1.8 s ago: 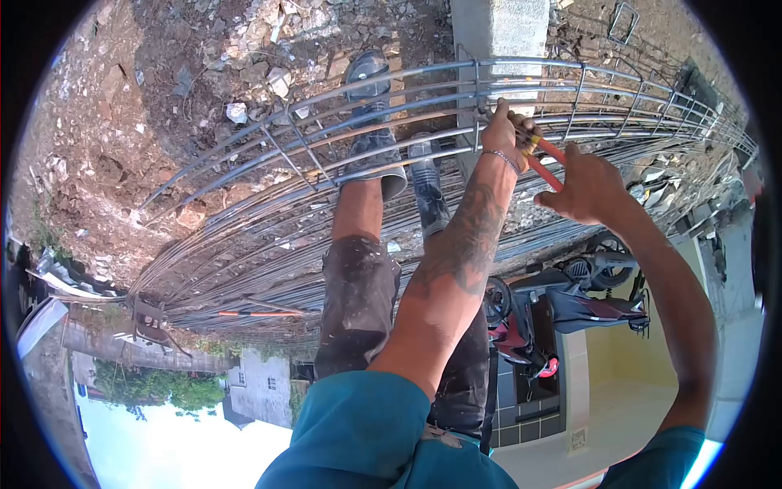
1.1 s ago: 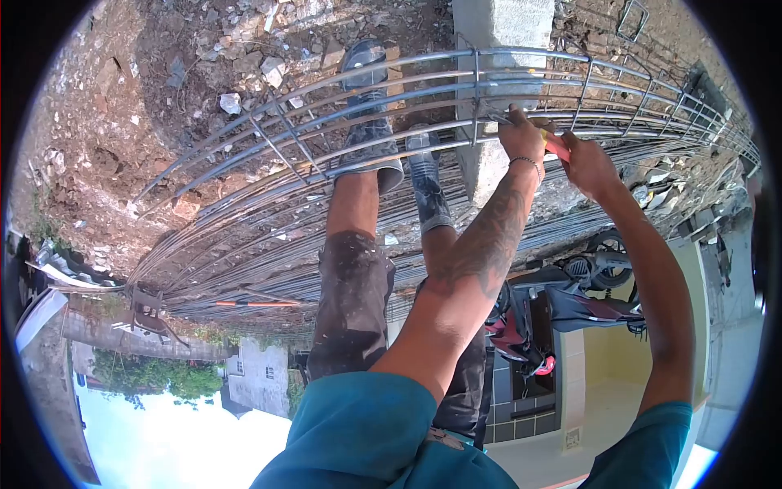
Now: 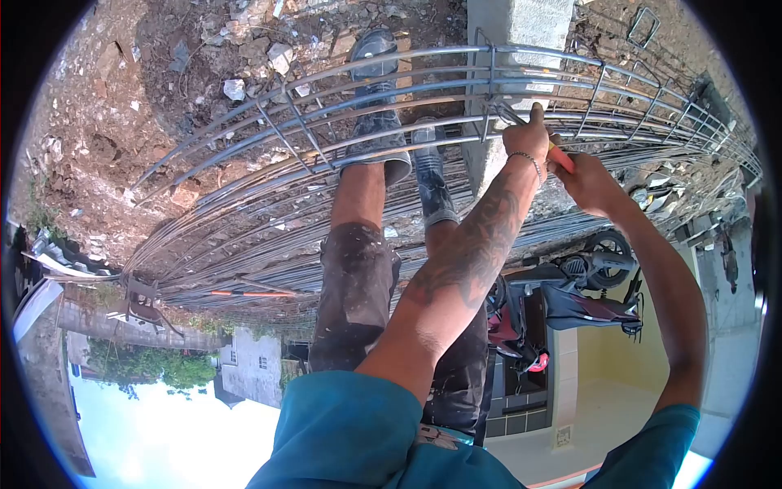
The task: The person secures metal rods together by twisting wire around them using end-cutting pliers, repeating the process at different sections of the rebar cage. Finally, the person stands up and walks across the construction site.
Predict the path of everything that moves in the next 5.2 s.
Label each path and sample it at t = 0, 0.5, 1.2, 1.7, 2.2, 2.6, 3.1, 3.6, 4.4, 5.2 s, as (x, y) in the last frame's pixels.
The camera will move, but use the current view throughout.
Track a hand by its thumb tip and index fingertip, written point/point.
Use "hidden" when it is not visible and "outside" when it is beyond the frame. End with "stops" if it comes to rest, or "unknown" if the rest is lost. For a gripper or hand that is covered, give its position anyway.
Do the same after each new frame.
end-cutting pliers with orange handles: (542, 143) (542, 143) (510, 158) (547, 143) (556, 180) (527, 237) (533, 305) (496, 373) (517, 193) (496, 201)
rectangular steel stirrup: (309, 132) (309, 132) (309, 132) (309, 132) (309, 132) (309, 132) (309, 132) (309, 132) (309, 132) (342, 129)
rectangular steel stirrup: (285, 139) (285, 139) (285, 139) (285, 139) (285, 139) (285, 139) (285, 139) (285, 139) (287, 137) (266, 163)
left hand: (535, 101)/(541, 126) (522, 94)/(531, 125) (523, 110)/(518, 126) (532, 99)/(537, 122) (525, 133)/(508, 122) (500, 85)/(482, 30) (501, 265)/(498, 254) (512, 388)/(505, 377) (297, 142)/(282, 138) (340, 130)/(331, 123)
right hand: (550, 170)/(565, 182) (566, 166)/(570, 161) (495, 197)/(501, 201) (561, 166)/(580, 162) (560, 219)/(575, 209) (510, 270)/(520, 269) (513, 329)/(520, 319) (479, 393)/(475, 383) (501, 210)/(522, 204) (409, 209)/(438, 197)

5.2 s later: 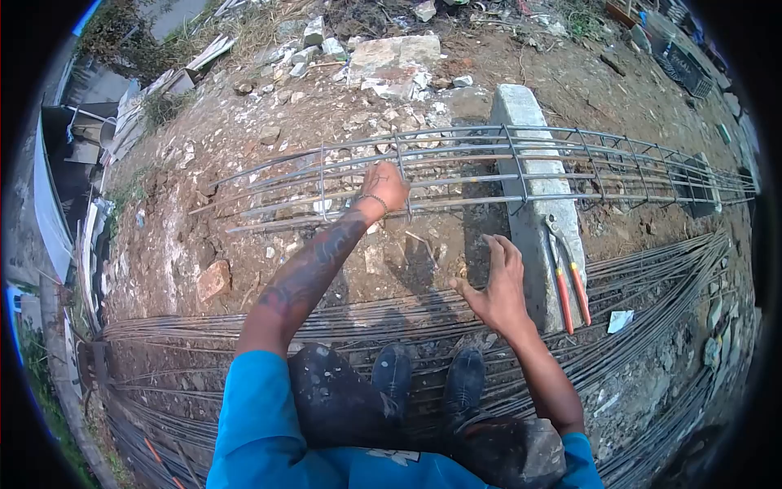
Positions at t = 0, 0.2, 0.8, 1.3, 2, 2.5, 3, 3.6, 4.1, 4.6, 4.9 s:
rectangular steel stirrup: (403, 175) (411, 175) (418, 170) (416, 178) (415, 170) stops
thin piece of tie wire: hidden hidden hidden hidden hidden (559, 276) (578, 271) (595, 276) (472, 270) (435, 270) (428, 205)
left hand: (401, 182)/(394, 184) (407, 185)/(399, 189) (418, 186)/(411, 182) (413, 189)/(404, 184) (561, 268)/(548, 270) (561, 254)/(553, 262) (568, 272)/(566, 286) (579, 295)/(574, 290) (459, 297)/(462, 286) (426, 274)/(425, 267) (414, 197)/(415, 182)
right hand: (458, 275)/(492, 232) (439, 215)/(484, 167) (425, 210)/(478, 168) (495, 258)/(529, 217) (559, 287)/(574, 276) (552, 287)/(565, 283) (620, 267)/(607, 242) (638, 265)/(620, 244) (490, 226)/(477, 230) (444, 252)/(442, 251) (441, 214)/(437, 220)

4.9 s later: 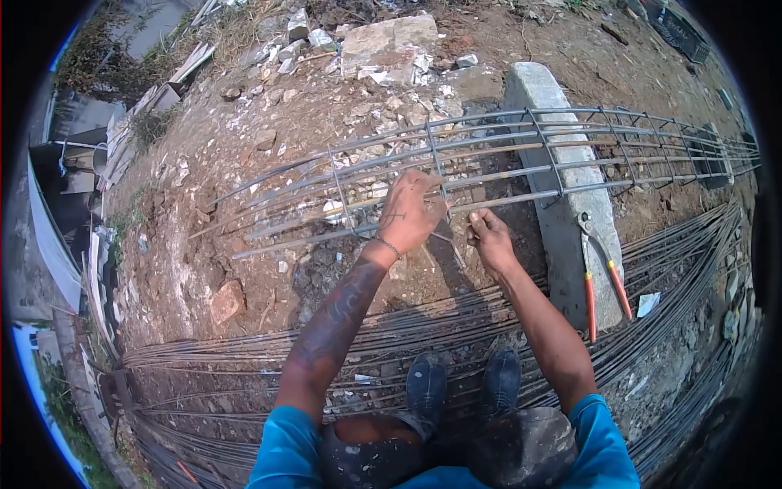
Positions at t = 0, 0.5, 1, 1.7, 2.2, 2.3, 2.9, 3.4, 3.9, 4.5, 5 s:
left hand: (443, 202)/(442, 185) (451, 193)/(444, 185) (446, 190)/(437, 190) (440, 238)/(443, 224) (437, 218)/(427, 203) (438, 218)/(430, 203) (445, 190)/(445, 205) (440, 197)/(447, 206) (437, 202)/(439, 210) (434, 216)/(436, 208) (439, 218)/(438, 208)
right hand: (470, 215)/(466, 221) (461, 213)/(458, 216) (446, 227)/(455, 215) (454, 222)/(454, 217) (452, 220)/(455, 216) (450, 219)/(453, 216) (451, 220)/(454, 214) (448, 218)/(455, 216) (448, 219)/(454, 218) (449, 218)/(455, 220) (461, 231)/(460, 229)

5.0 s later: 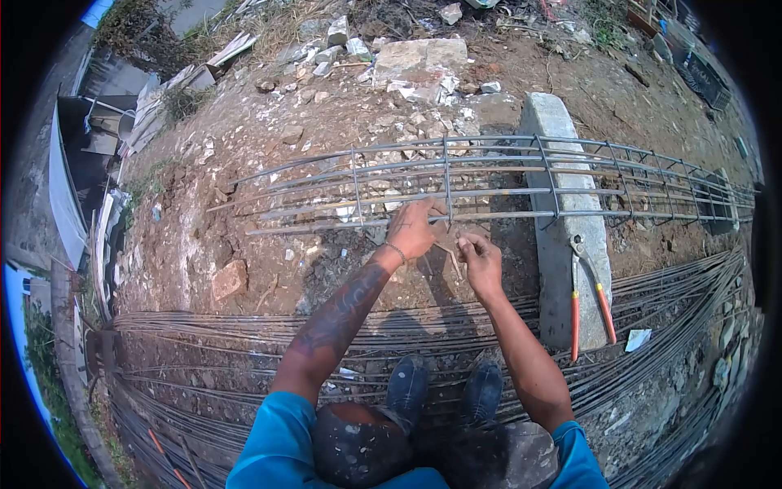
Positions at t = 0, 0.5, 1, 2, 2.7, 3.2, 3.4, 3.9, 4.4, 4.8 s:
left hand: (441, 223)/(441, 214) (440, 220)/(443, 212) (439, 216)/(443, 209) (447, 225)/(446, 215) (447, 228)/(447, 214) (446, 228)/(449, 218) (445, 230)/(450, 221) (459, 230)/(454, 218) (454, 213)/(443, 211) (447, 212)/(435, 209)
right hand: (459, 238)/(459, 237) (462, 221)/(461, 221) (455, 223)/(462, 205) (467, 250)/(480, 231) (465, 224)/(461, 227) (457, 231)/(458, 239) (468, 220)/(456, 233) (462, 236)/(451, 233) (450, 237)/(454, 229) (448, 233)/(461, 228)

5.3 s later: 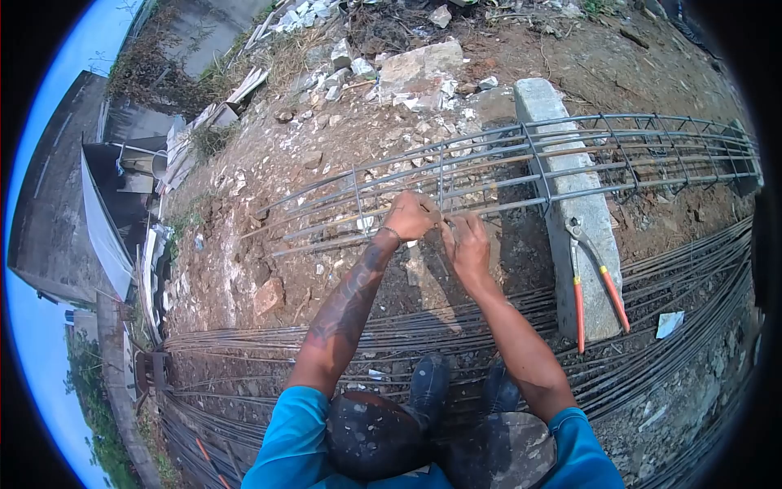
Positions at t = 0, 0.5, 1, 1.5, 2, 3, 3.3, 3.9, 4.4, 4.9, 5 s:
end-cutting pliers with orange handles: (590, 276) (590, 276) (582, 280) (564, 285) (503, 276) (455, 275) (446, 269) (438, 264) (443, 254) (442, 258) (450, 258)
left hand: (439, 216)/(433, 216) (438, 220)/(431, 220) (437, 219)/(438, 218) (443, 219)/(439, 220) (439, 219)/(439, 218) (438, 220)/(440, 221) (436, 220)/(438, 222) (427, 227)/(425, 225) (430, 247)/(429, 214) (466, 253)/(457, 247) (469, 254)/(459, 246)
right hand: (445, 227)/(450, 219) (476, 247)/(489, 227) (573, 297)/(592, 287) (556, 311)/(562, 298) (505, 292)/(514, 278) (459, 276)/(458, 285) (449, 269)/(449, 277) (436, 265)/(440, 276) (441, 272)/(455, 272) (425, 275)/(439, 298) (442, 294)/(457, 300)

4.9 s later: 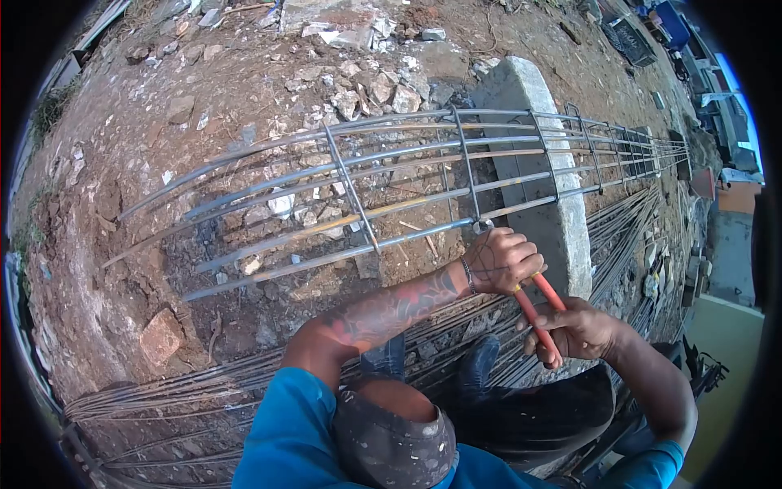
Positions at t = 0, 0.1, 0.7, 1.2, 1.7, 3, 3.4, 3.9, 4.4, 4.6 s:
end-cutting pliers with orange handles: (523, 284) (525, 281) (522, 279) (504, 278) (523, 272) (523, 277) (507, 289) (492, 269) (501, 278) (473, 291)
left hand: (533, 271)/(524, 265) (534, 271)/(525, 263) (538, 296)/(537, 282) (484, 168)/(456, 106) (536, 290)/(548, 243) (533, 286)/(532, 281) (505, 305)/(524, 295) (475, 176)/(458, 107) (468, 165)/(448, 103) (456, 124)/(437, 102)
right hand: (541, 316)/(528, 326) (545, 326)/(545, 324) (524, 320)/(518, 329) (501, 308)/(510, 302) (529, 300)/(540, 284) (523, 310)/(540, 308) (513, 321)/(522, 311) (498, 303)/(495, 295) (499, 309)/(502, 301) (486, 315)/(489, 303)

